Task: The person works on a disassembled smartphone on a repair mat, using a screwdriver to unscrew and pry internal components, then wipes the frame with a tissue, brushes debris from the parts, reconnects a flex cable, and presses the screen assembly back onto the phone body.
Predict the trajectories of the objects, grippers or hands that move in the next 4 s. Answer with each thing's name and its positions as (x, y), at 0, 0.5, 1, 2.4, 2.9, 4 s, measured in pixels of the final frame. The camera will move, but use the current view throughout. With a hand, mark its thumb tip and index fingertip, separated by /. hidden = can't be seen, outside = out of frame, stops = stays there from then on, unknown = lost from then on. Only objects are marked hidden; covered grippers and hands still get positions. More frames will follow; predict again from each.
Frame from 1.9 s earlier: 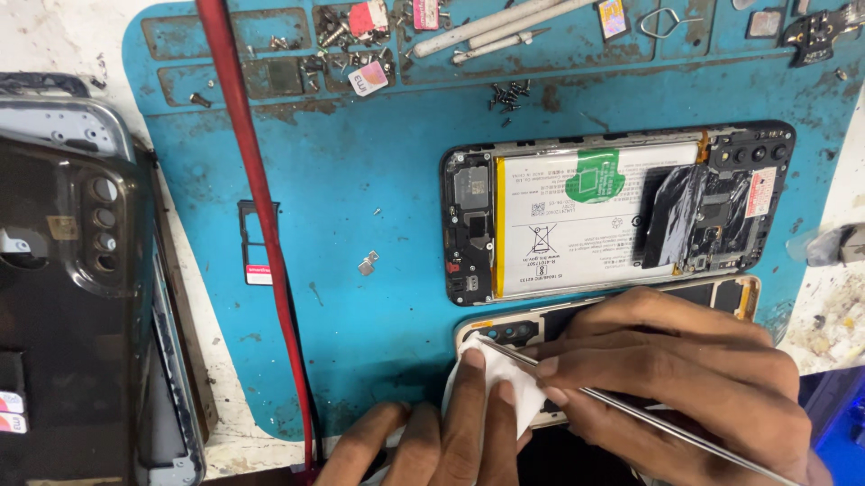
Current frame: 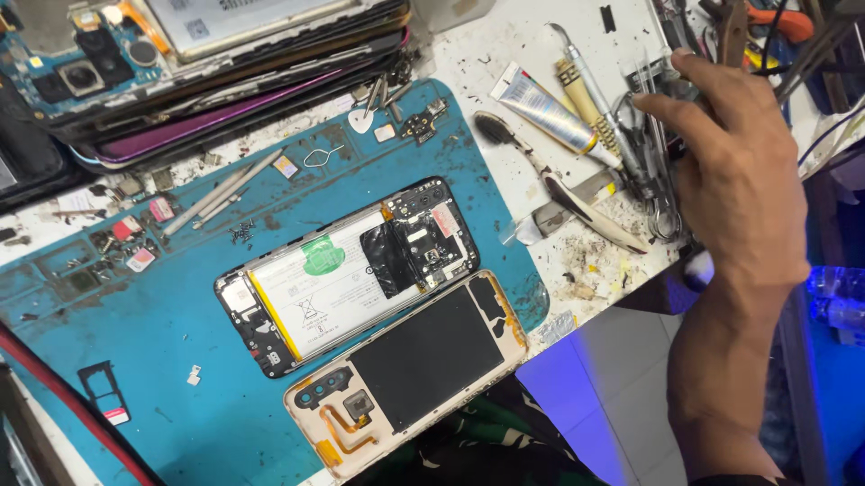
white tissue: hidden (513, 337) (579, 251) (579, 251) (579, 251) hidden
cream-handled screwdriver: (589, 111) (589, 111) (580, 106) (333, 239) (318, 295) (313, 317)
right hand: (698, 163)/(656, 128) (541, 358)/(557, 359) (609, 149)/(609, 124) (320, 295)/(316, 187) (304, 329)/(256, 291) (316, 295)/(289, 266)

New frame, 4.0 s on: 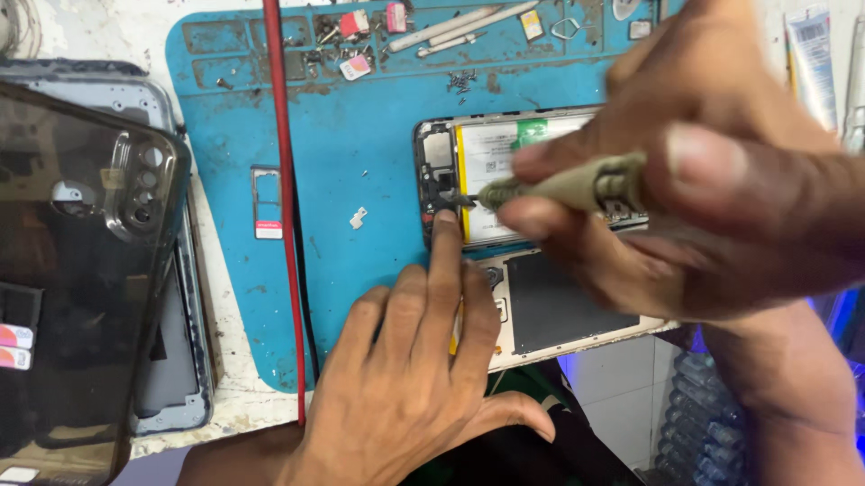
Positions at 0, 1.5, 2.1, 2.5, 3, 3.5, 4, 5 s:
cream-handled screwdriver: (574, 186) (559, 128) (606, 89) (566, 145) (570, 198) (784, 93) (810, 76) (849, 148)
phone back cover: (561, 301) (561, 301) (561, 301) (561, 301) (561, 301) (561, 301) (551, 297) (585, 374)
left hand: (566, 413)/(458, 270) (587, 407)/(480, 269) (588, 403)/(477, 271) (592, 401)/(480, 272) (595, 410)/(486, 277) (517, 414)/(458, 275) (452, 389)/(426, 351) (499, 470)/(467, 399)
right hand: (539, 173)/(552, 124) (419, 191)/(450, 94) (529, 166)/(541, 115) (468, 199)/(420, 136) (518, 213)/(508, 175) (707, 142)/(752, 143) (808, 119)/(818, 120) (610, 379)/(596, 295)

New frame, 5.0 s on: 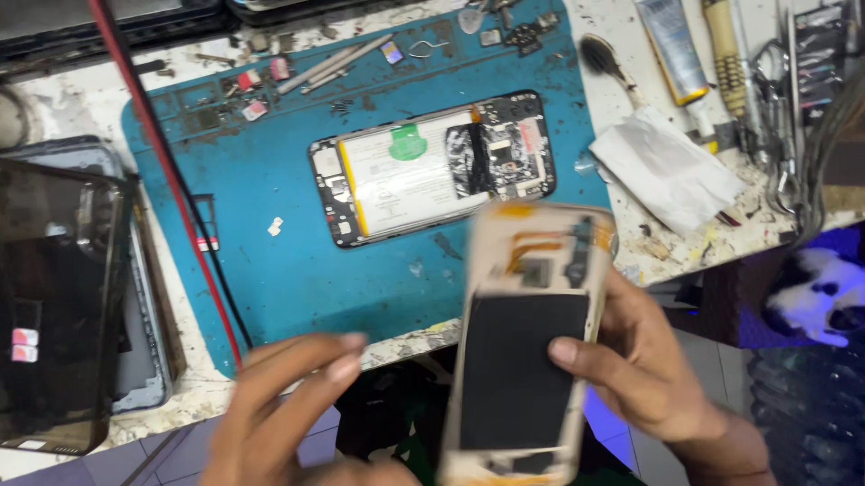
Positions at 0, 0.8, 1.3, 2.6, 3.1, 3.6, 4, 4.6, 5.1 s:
phone back cover: (524, 351) (437, 299) (436, 303) (476, 266) (478, 265) (476, 265) (471, 261) (461, 259) (461, 259)
left hand: (421, 439)/(356, 361) (367, 277)/(364, 264) (361, 289)/(364, 264) (497, 251)/(485, 207) (492, 247)/(488, 205) (481, 244)/(490, 206) (491, 252)/(485, 202) (304, 283)/(279, 255) (280, 246)/(266, 241)
right hand: (548, 353)/(534, 276) (582, 329)/(599, 305) (543, 262)/(550, 242) (545, 218)/(532, 190) (525, 219)/(533, 197) (442, 196)/(440, 158) (562, 227)/(539, 201) (614, 213)/(543, 182) (609, 208)/(549, 185)

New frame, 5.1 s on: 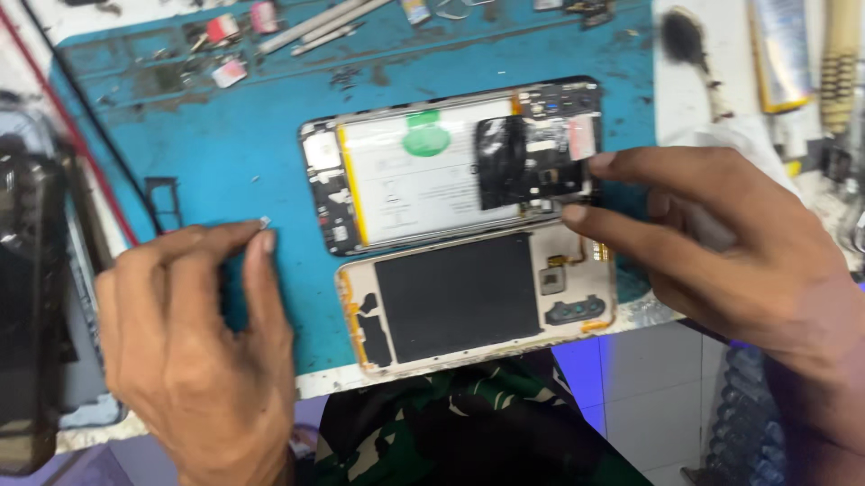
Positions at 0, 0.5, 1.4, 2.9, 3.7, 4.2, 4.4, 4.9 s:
small metal bracket: (264, 223) (340, 267) (503, 361) (532, 359) (531, 359) (531, 358) (535, 352) (543, 335)
left hand: (260, 246)/(242, 243) (388, 331)/(381, 323) (486, 364)/(466, 335) (516, 366)/(516, 338) (512, 369)/(531, 341) (516, 368)/(512, 348) (520, 362)/(507, 342) (538, 359)/(529, 324)
right hand: (650, 233)/(587, 203) (542, 346)/(543, 326) (530, 338)/(540, 316) (516, 371)/(556, 353) (507, 360)/(543, 347) (519, 361)/(552, 342) (528, 376)/(558, 345) (564, 370)/(577, 327)

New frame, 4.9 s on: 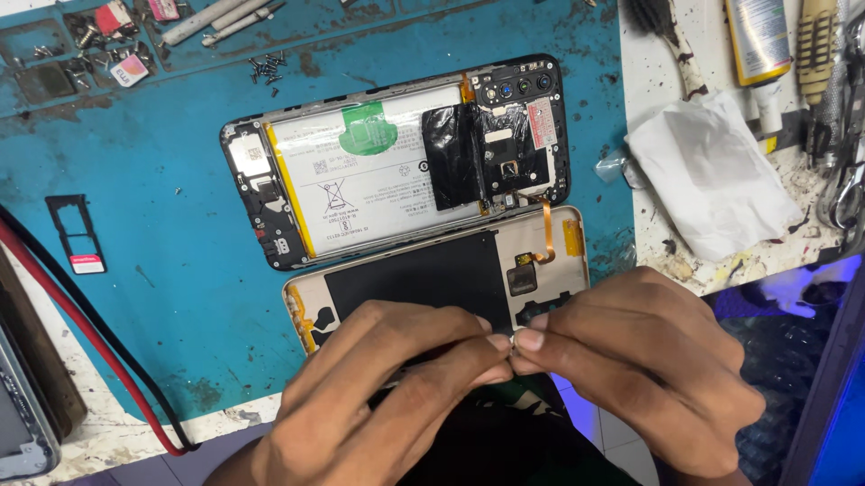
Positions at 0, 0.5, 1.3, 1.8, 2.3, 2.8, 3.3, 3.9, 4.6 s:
small metal bracket: (514, 342) (514, 284) (514, 200) (515, 201) (514, 202) (513, 197) (509, 203) stops
left hand: (509, 368)/(496, 333) (470, 334)/(473, 294) (492, 260)/(498, 198) (489, 251)/(501, 200) (479, 262)/(499, 196) (473, 261)/(496, 187) (469, 265)/(487, 212) (458, 268)/(483, 207) (299, 322)/(308, 295)
right hand: (540, 373)/(550, 329) (595, 303)/(607, 248) (647, 350)/(677, 312) (646, 335)/(694, 303) (642, 349)/(666, 309) (644, 317)/(660, 298) (645, 322)/(658, 302) (626, 315)/(664, 282) (757, 302)/(770, 275)

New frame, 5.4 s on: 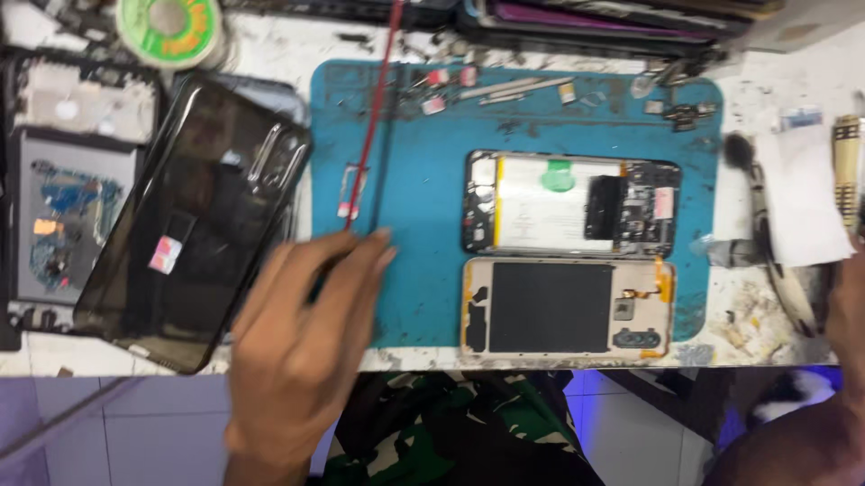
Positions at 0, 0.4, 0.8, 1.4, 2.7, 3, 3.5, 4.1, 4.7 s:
cream-handled screwdriver: (847, 169) (864, 254) outside outside (786, 440) (816, 373) (799, 335) (787, 324) (749, 319)
tiny silver screw: hidden hidden hidden (863, 368) hidden hidden hidden (646, 228) hidden
left hand: (376, 270)/(371, 242) (427, 209)/(419, 174) (431, 207)/(431, 194) (613, 411)/(607, 372) (606, 369)/(610, 330) (597, 361)/(587, 282) (638, 381)/(604, 268) (638, 370)/(600, 266) (617, 390)/(587, 272)
right hand: (803, 252)/(821, 234) outside (838, 354)/outside (780, 454)/(769, 375) (705, 437)/(694, 374) (762, 369)/(693, 330) (759, 322)/(665, 317) (744, 309)/(651, 307) (664, 279)/(649, 251)

